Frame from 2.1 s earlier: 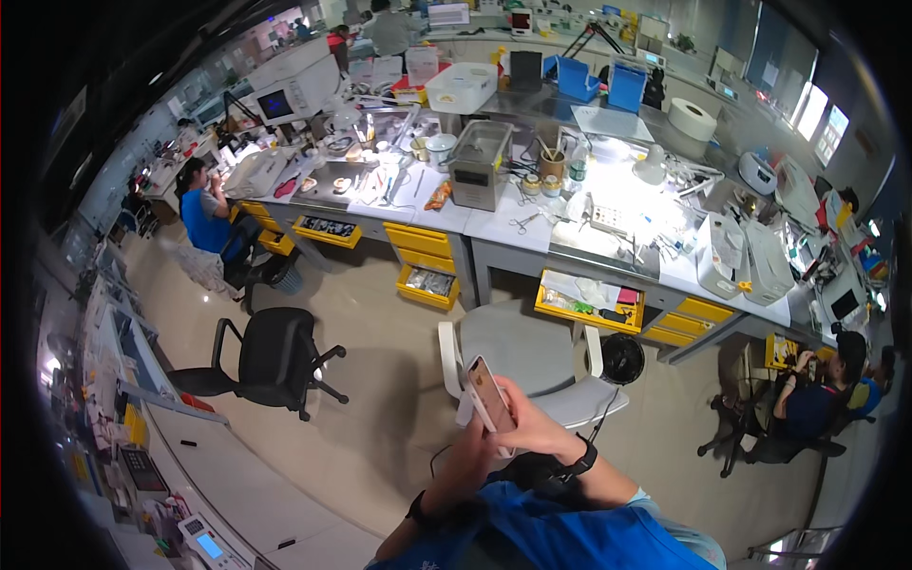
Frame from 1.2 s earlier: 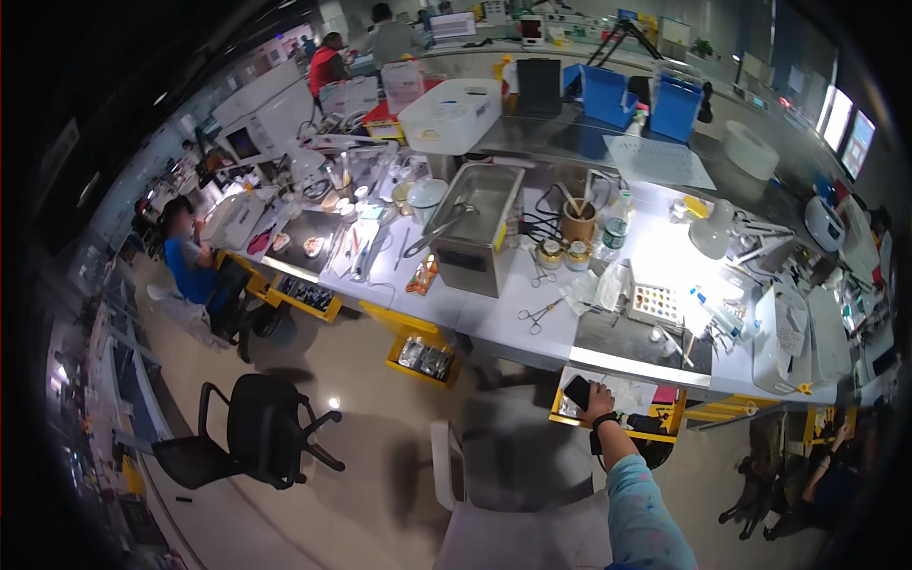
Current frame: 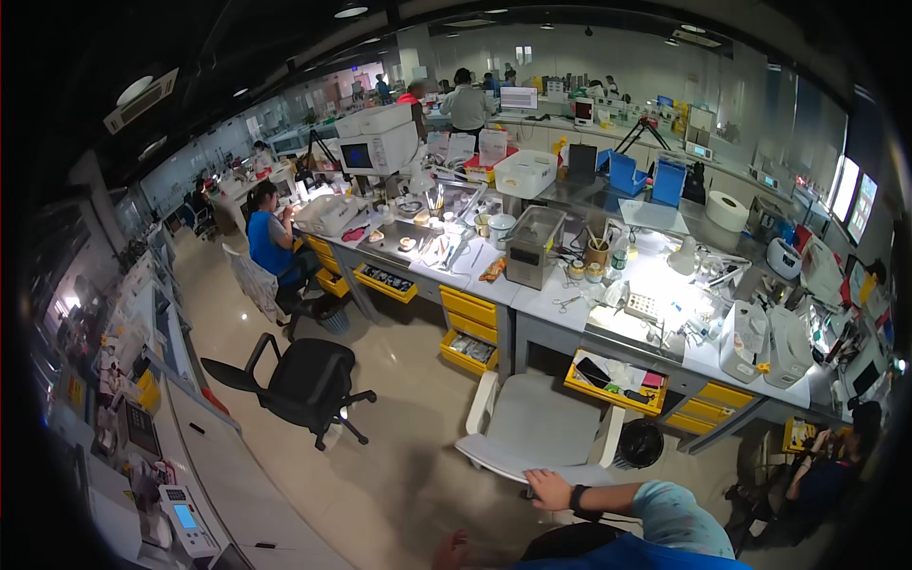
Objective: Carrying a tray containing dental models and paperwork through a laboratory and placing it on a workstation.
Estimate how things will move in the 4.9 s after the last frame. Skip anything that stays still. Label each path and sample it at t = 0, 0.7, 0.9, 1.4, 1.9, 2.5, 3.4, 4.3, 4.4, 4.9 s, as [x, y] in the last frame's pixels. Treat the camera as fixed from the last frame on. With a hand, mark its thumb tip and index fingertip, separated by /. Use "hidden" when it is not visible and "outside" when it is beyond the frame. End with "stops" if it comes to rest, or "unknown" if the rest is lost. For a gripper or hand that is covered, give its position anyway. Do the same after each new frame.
grey office chair: [542, 435] [526, 434] [522, 435] [505, 425] stops
clear water bottle with green label: [618, 254] [618, 254] [618, 254] [612, 258] [631, 258] [644, 397] [707, 210] [731, 171] [722, 228] [599, 372]
green and white bottle cap: hidden hidden hidden hidden [635, 259] [714, 341] [689, 350] [673, 350] [671, 350] [661, 349]
left hand: [467, 544]/[463, 535] [506, 498]/[496, 492] [496, 501]/[482, 498] [517, 453]/[494, 457] [615, 357]/[584, 333] [661, 415]/[656, 369] [731, 242]/[748, 227] [736, 216]/[759, 186] [729, 270]/[746, 198] [612, 386]/[599, 344]
right hand: [534, 502]/[528, 472] [637, 273]/[638, 267] [635, 242]/[637, 229] [616, 250]/[616, 241] [633, 263]/[643, 255] [719, 349]/[708, 352] [704, 352]/[689, 340] [693, 354]/[683, 345] [691, 354]/[681, 342] [673, 357]/[667, 339]

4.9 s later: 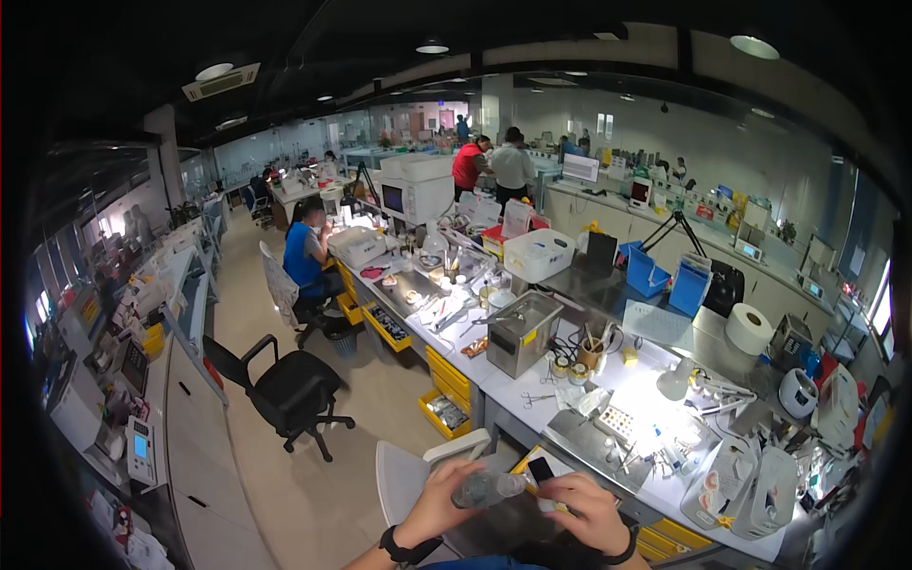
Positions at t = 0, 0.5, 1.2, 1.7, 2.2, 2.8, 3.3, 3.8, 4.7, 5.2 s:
clear water bottle with green label: [482, 490] [493, 528] [497, 529] [497, 536] [496, 534] [495, 533] [494, 532] [493, 535] [492, 539] [629, 366]
green and white bottle cap: [546, 499] hidden hidden hidden hidden hidden hidden hidden hidden [644, 366]
left hand: [485, 510]/[484, 466] [499, 547]/[494, 511] stops
right hand: [551, 513]/[548, 493] [531, 525]/[519, 507] [525, 521]/[527, 504] [518, 522]/[538, 525] [518, 520]/[538, 525] [517, 518]/[541, 524] [516, 520]/[540, 526] [515, 521]/[536, 526] [514, 521]/[534, 528] [641, 373]/[648, 363]

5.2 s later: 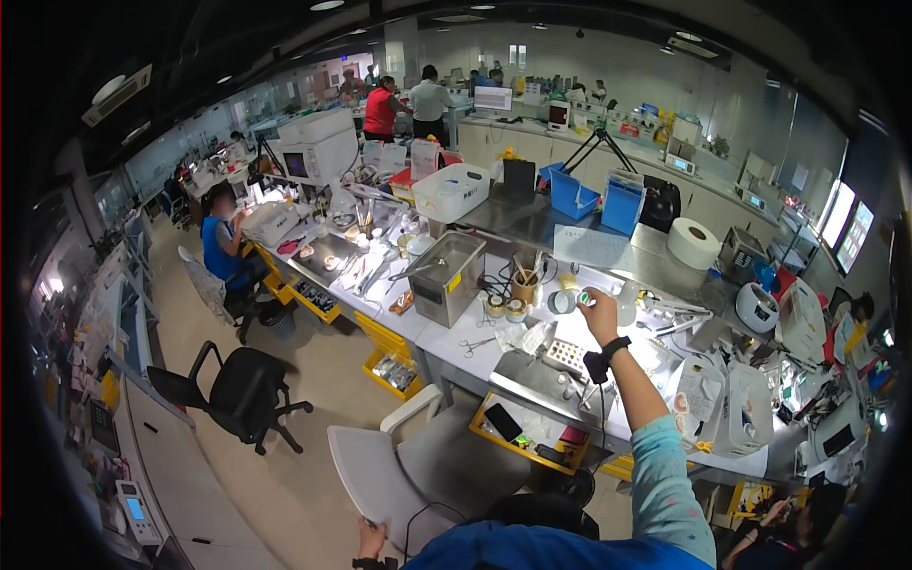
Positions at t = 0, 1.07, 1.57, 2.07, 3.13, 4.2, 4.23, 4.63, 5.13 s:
grey office chair: [413, 467] [413, 467] [426, 474] [379, 563] hidden hidden hidden hidden hidden
left hand: [387, 522]/[364, 511] [409, 533]/[375, 536] [412, 526]/[381, 521] outside outside outside outside outside outside
right hand: [582, 305]/[588, 294] [550, 284]/[557, 267] [516, 313]/[512, 296] outside outside outside outside outside [143, 552]/[140, 550]

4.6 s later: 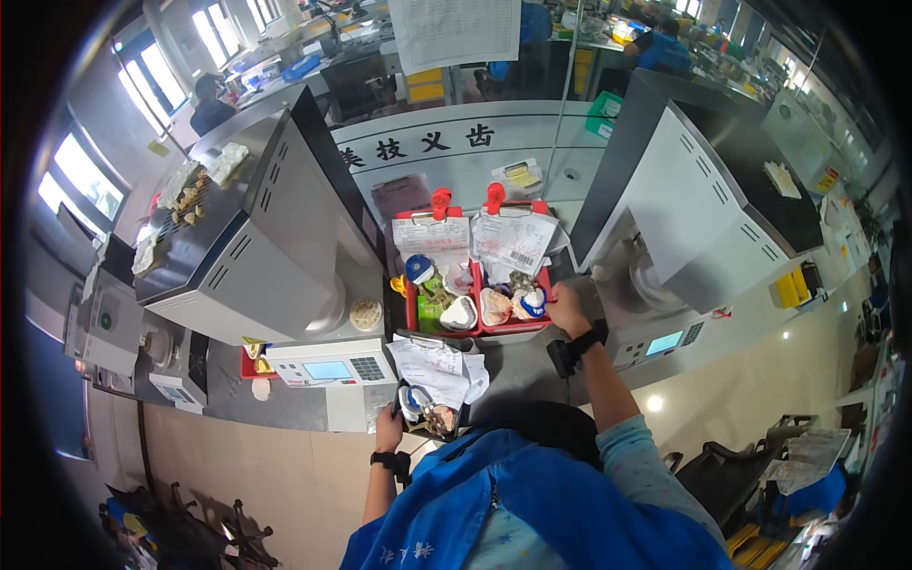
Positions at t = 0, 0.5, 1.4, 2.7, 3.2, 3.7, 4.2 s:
black tray with dental models and paperwork: [432, 395] [434, 395] [442, 391] [523, 281] [549, 282] [525, 292] [541, 278]
red tray with dental models and paperwork: [513, 289] [547, 315] [571, 373] [571, 366] stops
red tray with green packet, yellow clip and models: [439, 289] [439, 289] [439, 289] [444, 286] [472, 281] [451, 299] [463, 295]
left hand: [401, 412]/[401, 408] [403, 410]/[401, 404] [395, 410]/[390, 413] [484, 299]/[473, 294] [432, 305]/[429, 299] [422, 315]/[421, 306] [436, 318]/[434, 313]
right hand: [547, 303]/[552, 295] [593, 329]/[597, 322] [596, 392]/[602, 391] [558, 288]/[563, 289] [571, 301]/[570, 306] [555, 291]/[558, 296] [551, 285]/[544, 286]

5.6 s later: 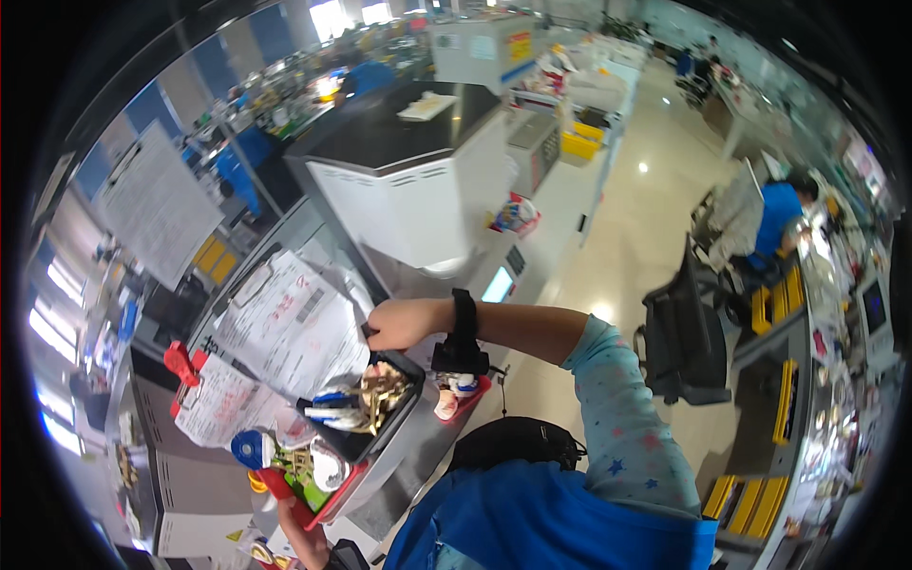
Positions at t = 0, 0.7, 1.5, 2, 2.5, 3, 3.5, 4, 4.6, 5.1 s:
black tray with dental models and paperwork: [339, 378] [492, 446] [650, 393] [647, 383] [638, 373] [633, 377] [622, 380] [603, 397] [500, 406] [438, 370]
red tray with green packet, yellow clip and models: [285, 459] [377, 456] [579, 412] [590, 409] [575, 392] [555, 384] [539, 412] [516, 437] [422, 478] [385, 433]
left hand: [287, 504]/[287, 491] [338, 497]/[341, 472] [542, 470]/[524, 445] [557, 451]/[545, 427] [545, 415]/[544, 410] [533, 414]/[519, 390] [525, 441]/[507, 401] [495, 462]/[480, 424] [420, 489]/[387, 462] [378, 455]/[363, 446]
right hand: [371, 346]/[389, 341] [528, 436]/[532, 432] [667, 397]/[664, 395] [661, 374]/[655, 372] [654, 375]/[650, 370] [641, 374]/[639, 367] [618, 377]/[615, 371] [623, 390]/[619, 383] [527, 386]/[518, 380] [458, 354]/[457, 346]

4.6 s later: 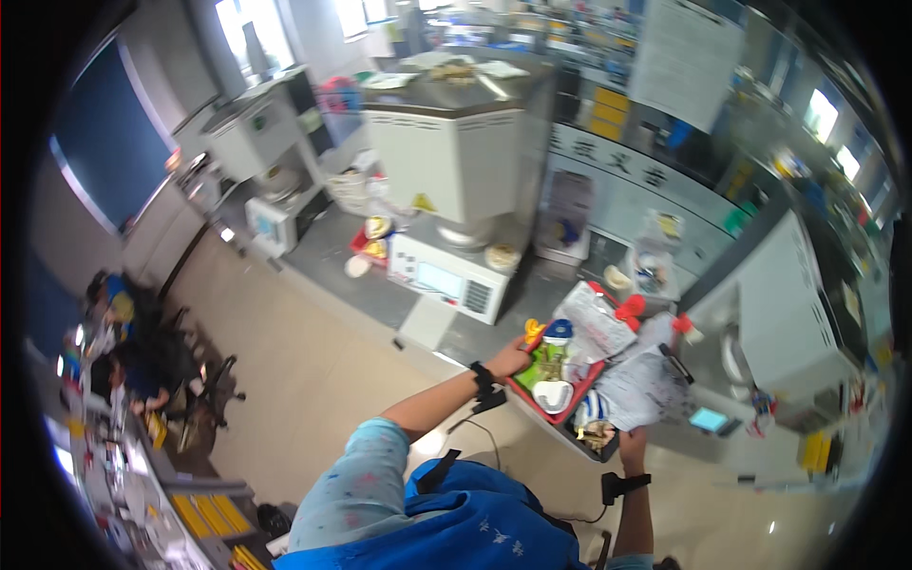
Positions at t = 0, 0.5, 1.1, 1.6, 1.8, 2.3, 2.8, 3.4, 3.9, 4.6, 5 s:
black tray with dental models and paperwork: [613, 409] [625, 354] [620, 346] [620, 346] [620, 346] [620, 346] [620, 346] [620, 346] [620, 346] [620, 346] [598, 355]
red tray with green packet, yellow clip and models: [559, 366] [570, 327] [558, 319] [558, 319] [558, 319] [558, 319] [558, 319] [558, 319] [558, 319] [558, 319] [542, 325]
left hand: [530, 365]/[541, 333] [538, 324]/[536, 309] [410, 395]/[409, 379] [321, 479]/[332, 489] [319, 472]/[329, 482] [293, 438]/[300, 445] [269, 401]/[275, 411] [258, 416]/[260, 425] [271, 388]/[271, 395] [488, 331]/[497, 334] [516, 328]/[522, 320]
right hand: [622, 425]/[624, 418] [639, 366]/[641, 363] [652, 393]/[666, 386] [417, 306]/[422, 288] [347, 283]/[349, 270] [346, 266]/[351, 258] [344, 267]/[352, 264] [349, 263]/[356, 257] [350, 284]/[356, 281] [607, 419]/[611, 416] [606, 374]/[609, 375]

